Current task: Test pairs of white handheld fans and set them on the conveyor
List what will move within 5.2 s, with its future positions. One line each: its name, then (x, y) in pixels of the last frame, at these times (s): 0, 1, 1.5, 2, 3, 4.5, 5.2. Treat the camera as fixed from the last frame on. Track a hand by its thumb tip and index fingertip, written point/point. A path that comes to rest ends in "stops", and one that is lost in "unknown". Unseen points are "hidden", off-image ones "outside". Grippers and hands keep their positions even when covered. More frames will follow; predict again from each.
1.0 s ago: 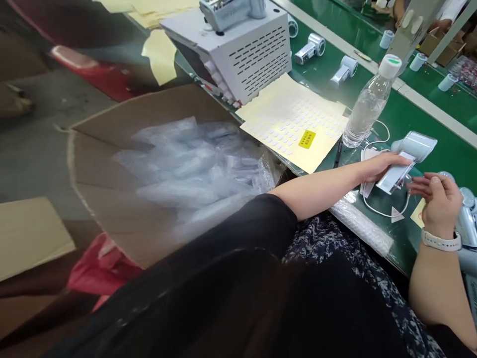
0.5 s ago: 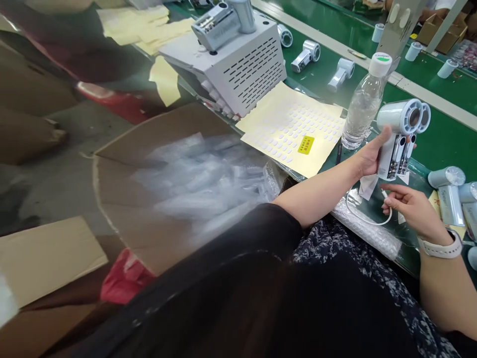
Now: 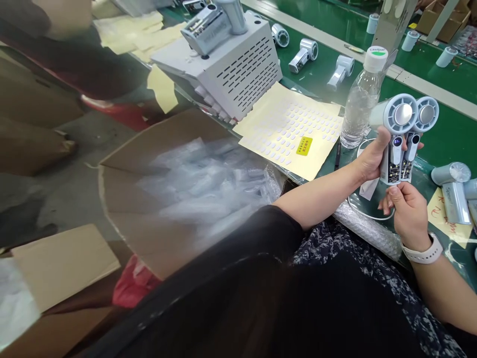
white handheld fan: (394, 136) (394, 135) (404, 143) (413, 150) (417, 152) (411, 153) (404, 147)
white handheld fan: (417, 131) (411, 149) (421, 164) (431, 178) (456, 168) (449, 167) (454, 170)
white charging cable: (365, 214) (377, 216) (379, 214) stops
left hand: (392, 108)/(400, 145) (398, 121)/(407, 140) unknown
right hand: (390, 182)/(390, 200) (416, 180)/(411, 191) unknown

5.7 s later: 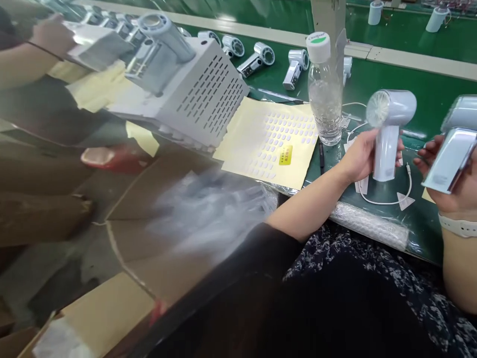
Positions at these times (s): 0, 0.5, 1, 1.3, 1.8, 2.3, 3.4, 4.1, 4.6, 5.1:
white handheld fan: (388, 129) (398, 139) (397, 141) (389, 144) (388, 140) (392, 142) (399, 144) (408, 156) (379, 198) (381, 160)
white handheld fan: (456, 142) (433, 146) (434, 151) (434, 151) (436, 154) (441, 152) (433, 153) (460, 162) (474, 171) outside
left hand: (391, 119)/(402, 136) (397, 121)/(412, 154) (414, 151)/(403, 140) (410, 156)/(398, 143) (391, 138)/(394, 138) (398, 135)/(395, 143) (399, 143)/(399, 138) (401, 175)/(408, 145) (368, 215)/(400, 136) (380, 167)/(375, 111)
right hand: outside/(440, 145) (447, 148)/(420, 159) (446, 154)/(433, 146) (445, 152)/(430, 149) (443, 152)/(427, 156) (443, 153)/(438, 151) (433, 158)/(441, 145) (405, 184)/(455, 149) unknown

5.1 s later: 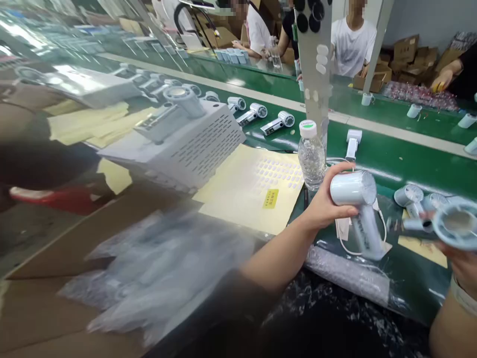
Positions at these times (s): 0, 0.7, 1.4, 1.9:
white handheld fan: (359, 206) (384, 269) (404, 279) (406, 289)
white handheld fan: (449, 225) (422, 232) (405, 226) (403, 236)
left hand: (358, 214)/(353, 163) (372, 297)/(387, 257) (401, 277)/(401, 259) (389, 261)/(409, 268)
right hand: (427, 230)/(476, 213) (411, 228)/(429, 232) (389, 214)/(392, 195) (391, 204)/(394, 206)

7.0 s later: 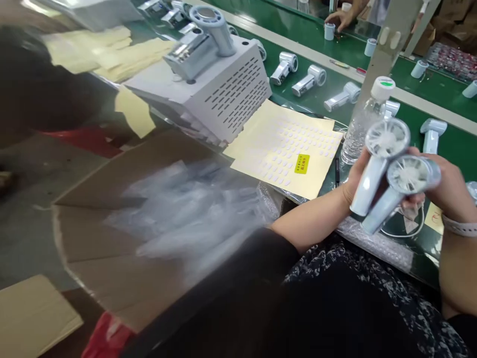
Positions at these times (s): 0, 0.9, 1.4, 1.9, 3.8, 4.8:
white handheld fan: (379, 161) (371, 169) hidden hidden hidden hidden
white handheld fan: (399, 189) (383, 200) hidden hidden hidden hidden
white charging cable: (401, 236) (401, 236) (401, 236) (401, 236) (401, 236) (387, 237)
small white wiping cloth: (412, 209) (427, 209) (433, 208) (404, 204) (391, 198) (393, 200)
left hand: (367, 137)/(410, 155) (370, 147)/(404, 171) unknown
right hand: (413, 177)/(413, 173) (427, 191)/(414, 175) (431, 191)/(416, 186) (412, 190)/(415, 169) unknown

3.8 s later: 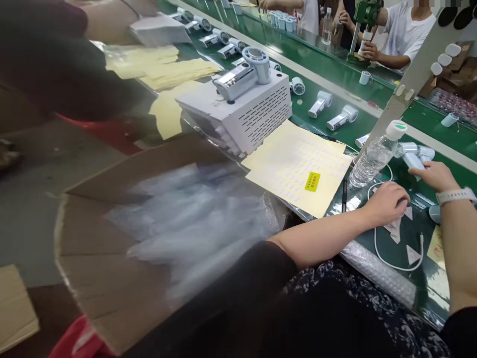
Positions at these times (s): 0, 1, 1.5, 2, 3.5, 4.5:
white handheld fan: hidden (403, 175) (414, 179) (411, 181) (422, 182) (422, 185)
white handheld fan: hidden (422, 178) (433, 178) (431, 178) (459, 211) (464, 211)
white charging cable: (395, 266) (394, 264) (390, 256) (396, 263) (410, 261) (410, 261)
small white wiping cloth: (395, 224) (410, 226) stops
left hand: (405, 202)/(408, 205) (399, 155)/(407, 185) (427, 176)/(411, 193) (412, 161)/(412, 192) (426, 183)/(419, 193) (435, 213)/(419, 191)

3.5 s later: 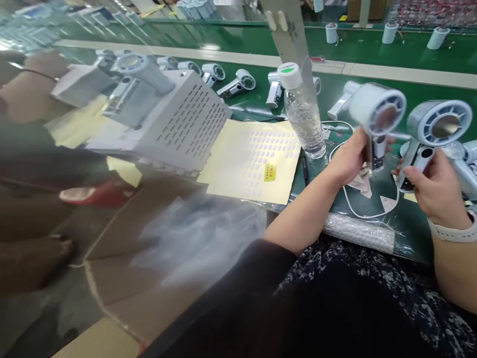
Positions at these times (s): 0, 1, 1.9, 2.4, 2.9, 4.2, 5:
white handheld fan: (377, 123) (379, 127) (386, 130) (386, 131) (380, 135) (374, 144) (389, 143)
white handheld fan: (429, 139) (432, 138) (433, 142) (431, 140) (432, 139) (433, 159) (438, 153)
left hand: (376, 123)/(382, 137) (396, 154)/(384, 135) (397, 147)/(389, 139) (400, 147)/(390, 140) (391, 136)/(375, 132) (393, 154)/(381, 147) (395, 155)/(386, 142)
right hand: (400, 166)/(409, 155) (412, 164)/(414, 154) (417, 162)/(419, 157) (415, 163)/(417, 155) (411, 168)/(416, 156) (439, 153)/(420, 165) (455, 151)/(434, 146)

